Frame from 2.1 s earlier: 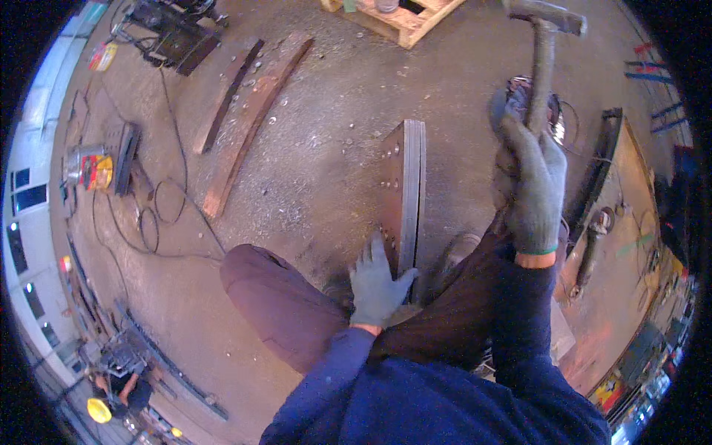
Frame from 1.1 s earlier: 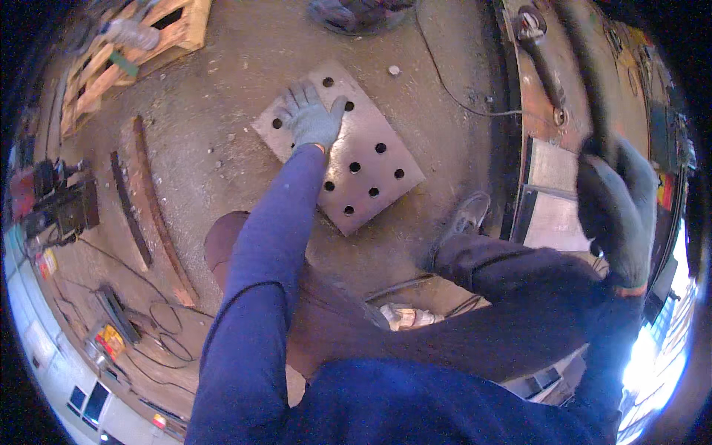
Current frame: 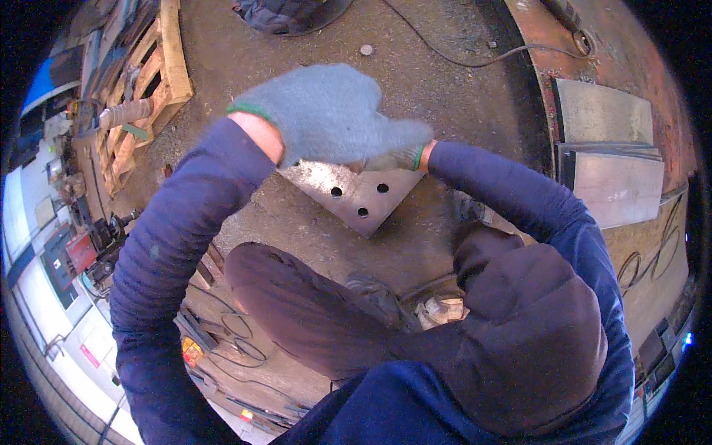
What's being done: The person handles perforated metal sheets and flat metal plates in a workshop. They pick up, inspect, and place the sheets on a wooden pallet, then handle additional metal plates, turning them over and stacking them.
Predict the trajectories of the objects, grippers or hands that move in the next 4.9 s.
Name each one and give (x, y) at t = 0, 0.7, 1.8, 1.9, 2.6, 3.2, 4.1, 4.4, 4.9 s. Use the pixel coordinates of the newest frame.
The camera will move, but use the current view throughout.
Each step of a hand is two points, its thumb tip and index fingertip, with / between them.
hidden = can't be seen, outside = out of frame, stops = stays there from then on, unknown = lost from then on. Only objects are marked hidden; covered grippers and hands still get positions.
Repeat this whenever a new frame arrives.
metal-handled hammer: hidden (366, 119) hidden hidden (299, 257) (294, 265) (299, 267) (295, 265) (294, 270)
stack of perforated steel plates: (350, 187) (350, 187) (321, 138) (321, 136) (292, 192) (282, 206) (294, 219) (292, 217) (302, 220)
single perforated steel plate: hidden hidden hidden hidden (354, 151) (327, 168) (305, 188) (298, 183) (302, 130)
left hand: (388, 131)/(376, 115) (379, 114)/(437, 84) (388, 203)/(387, 141) (384, 204)/(382, 143) (281, 319)/(272, 281) (267, 315)/(263, 288) (284, 286)/(277, 287) (281, 285)/(274, 285) (276, 285)/(270, 282)
right hand: (338, 161)/(317, 145) (333, 139)/(318, 108) (356, 197)/(345, 180) (353, 199)/(343, 183) (304, 194)/(292, 148) (359, 264)/(334, 209) (346, 274)/(324, 222) (329, 261)/(325, 219) (347, 143)/(341, 126)

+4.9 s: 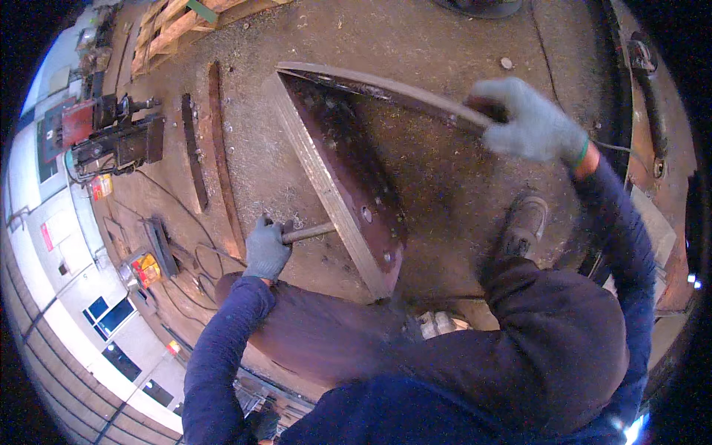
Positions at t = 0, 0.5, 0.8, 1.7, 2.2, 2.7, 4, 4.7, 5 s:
metal-handled hammer: (310, 233) (307, 225) (311, 230) (397, 197) (490, 188) (521, 118) (565, 140) stops
stack of perforated steel plates: (343, 184) (338, 172) (335, 177) (409, 133) (419, 135) (419, 135) (419, 135) (419, 148) (419, 151)
single perforated steel plate: (389, 95) (407, 47) (424, 42) (477, 57) stops
left hand: (285, 241)/(279, 235) (282, 239)/(278, 232) (293, 240)/(285, 234) (372, 236)/(345, 236) (498, 262)/(476, 209) (460, 8)/(439, 14) (296, 95)/(313, 123) (339, 94)/(341, 110) (343, 97)/(349, 107)
right hand: (481, 138)/(471, 116) (485, 13)/outside (487, 13)/outside (628, 52)/(614, 21) (595, 201)/(592, 179) (542, 170)/(545, 175) (682, 169)/(642, 167) (418, 40)/(437, 53) (419, 42)/(446, 51)

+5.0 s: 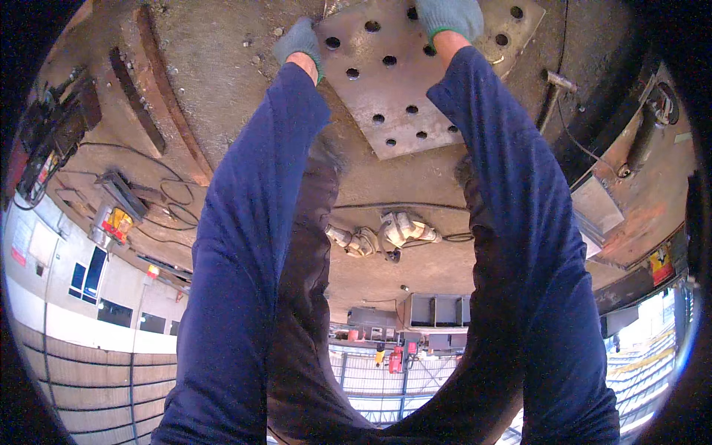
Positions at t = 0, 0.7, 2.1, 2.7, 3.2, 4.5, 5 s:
stack of perforated steel plates: (393, 78) (407, 127) (458, 188) (456, 189) (300, 331) (115, 260) (88, 225)
left hand: (308, 16)/(314, 23) (308, 116)/(315, 116) (424, 227)/(440, 219) (413, 225)/(433, 221) (248, 370)/(273, 354) (127, 287)/(127, 276) (97, 240)/(96, 225)
right hand: outside (489, 63)/(498, 74) (491, 182)/(488, 187) (490, 184)/(495, 199) (312, 394)/(326, 365) (91, 253)/(87, 234) (81, 220)/(75, 204)

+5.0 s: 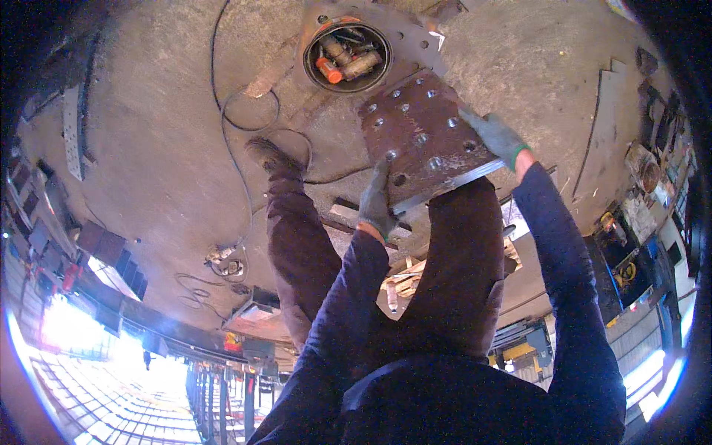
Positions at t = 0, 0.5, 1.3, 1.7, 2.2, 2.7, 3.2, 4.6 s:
stack of perforated steel plates: (426, 139) (420, 131) (406, 122) (385, 70) (384, 41) (378, 46) (366, 58) (354, 61)
yellow and red tool bucket: (346, 56) (346, 56) (261, 156) (272, 178) (333, 133) (467, 32) (447, 62) hidden
left hand: (389, 162)/(397, 155) (360, 134)/(352, 133) (254, 188)/(252, 177) (268, 208)/(266, 200) (314, 172)/(307, 158) outside (339, 23)/(316, 21) (331, 95)/(338, 97)
right hand: (461, 118)/(470, 131) (472, 111)/(472, 97) (440, 73)/(438, 68) outside (403, 125)/(405, 104) (493, 66)/(491, 53) (468, 91)/(461, 84) (436, 78)/(421, 88)

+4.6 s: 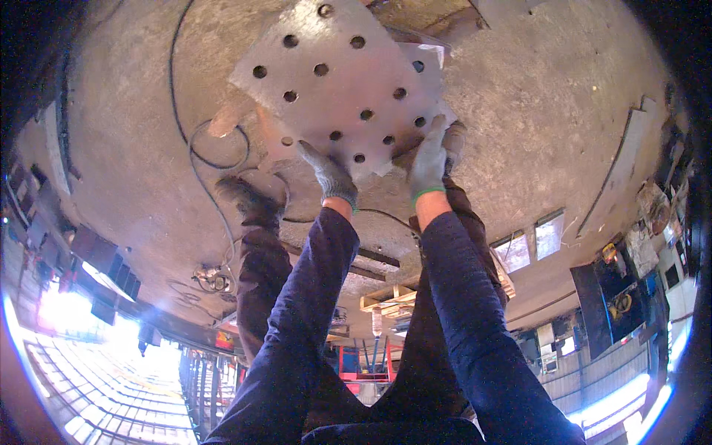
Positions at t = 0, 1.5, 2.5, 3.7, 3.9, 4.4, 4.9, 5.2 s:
stack of perforated steel plates: (337, 87) (359, 85) (341, 114) (372, 106) (373, 105) (396, 90) stops
left hand: (301, 140)/(315, 134) (243, 66)/(253, 74) (263, 162)/(275, 166) (324, 167)/(330, 167) (347, 163)/(362, 174) (345, 167)/(377, 165) (327, 130)/(342, 129) (319, 127)/(346, 130)
right hand: (437, 120)/(419, 126) outside outside (456, 70)/(459, 82) (451, 71)/(462, 96) (488, 73)/(471, 92) (483, 87)/(465, 91) (487, 85)/(468, 91)

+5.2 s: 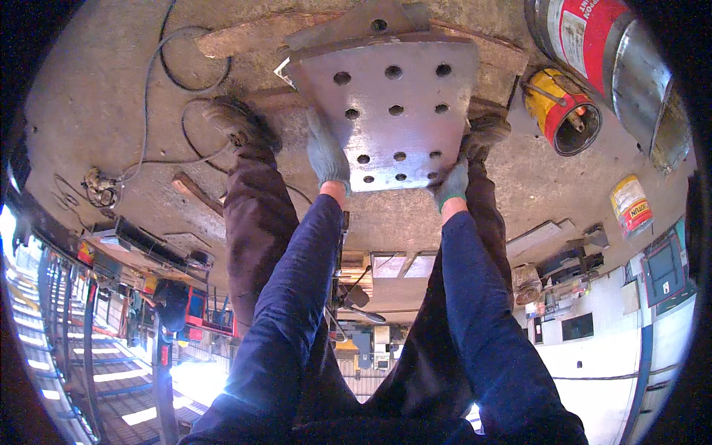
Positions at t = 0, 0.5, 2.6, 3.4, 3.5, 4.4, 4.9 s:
stack of perforated steel plates: (394, 117) (414, 129) (414, 129) (414, 129) (414, 129) hidden hidden
left hand: (313, 113)/(326, 121) (291, 95)/(283, 91) (230, 327)/(250, 314) (176, 349)/(183, 342) (174, 350)/(180, 343) (220, 329)/(223, 326) (212, 334)/(215, 331)
right hand: (462, 156)/(443, 148) (465, 139)/(460, 134) unknown

